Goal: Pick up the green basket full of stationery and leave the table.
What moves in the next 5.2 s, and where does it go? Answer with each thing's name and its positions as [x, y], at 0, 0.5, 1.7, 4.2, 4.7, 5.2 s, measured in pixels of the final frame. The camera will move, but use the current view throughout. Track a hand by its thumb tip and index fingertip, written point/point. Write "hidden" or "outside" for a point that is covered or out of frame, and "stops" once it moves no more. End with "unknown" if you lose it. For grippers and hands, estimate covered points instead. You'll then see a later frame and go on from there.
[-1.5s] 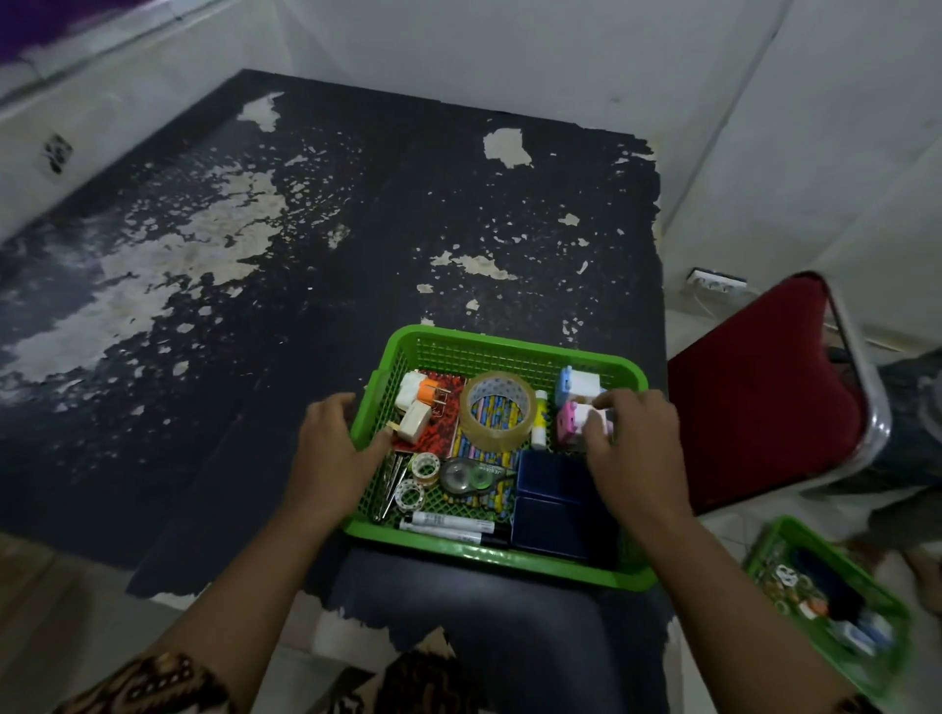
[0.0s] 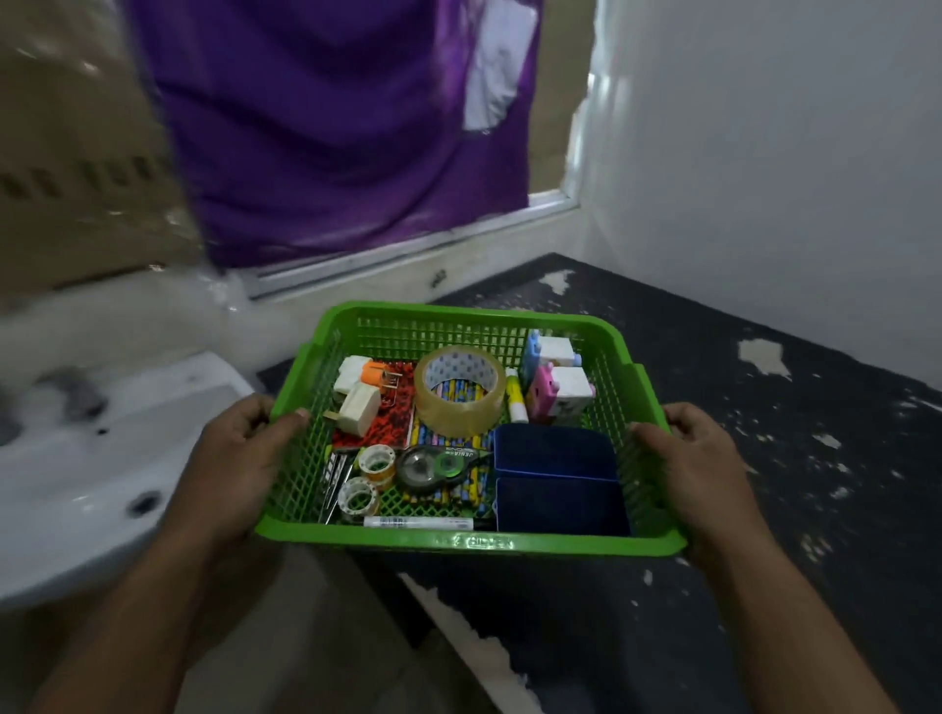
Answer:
green plastic basket of stationery: [468, 439] outside hidden hidden hidden hidden
left hand: [307, 408]/[307, 429] outside unknown
right hand: [635, 420]/[634, 424] [229, 359]/[206, 333] unknown

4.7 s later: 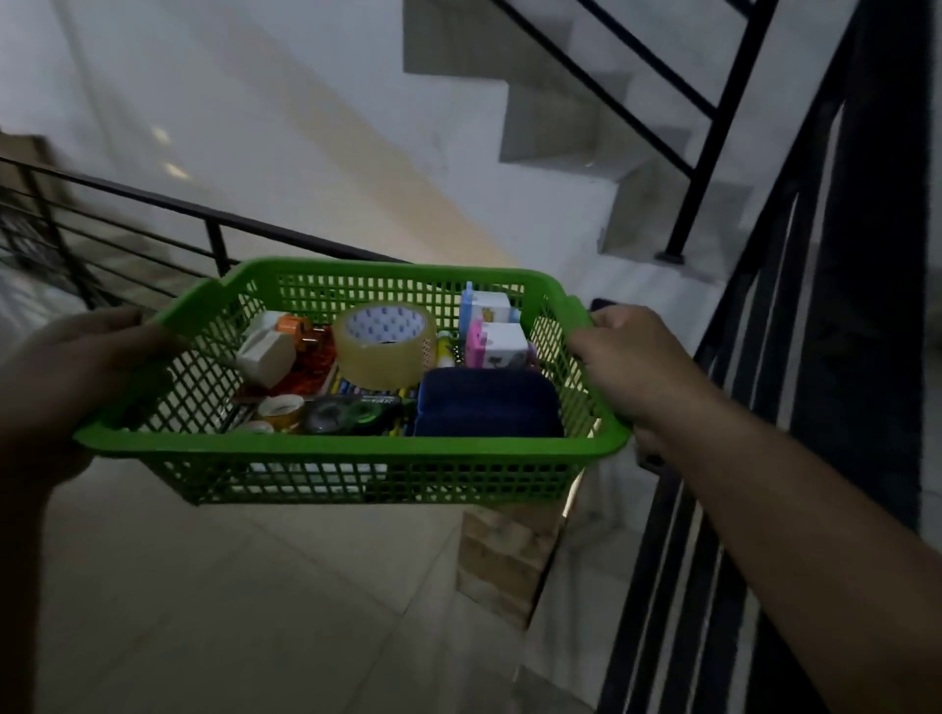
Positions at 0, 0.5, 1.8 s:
green plastic basket of stationery: [375, 386] [355, 346] [400, 470]
right hand: [569, 343]/[563, 350] [467, 330]/[466, 342] [442, 487]/[443, 485]

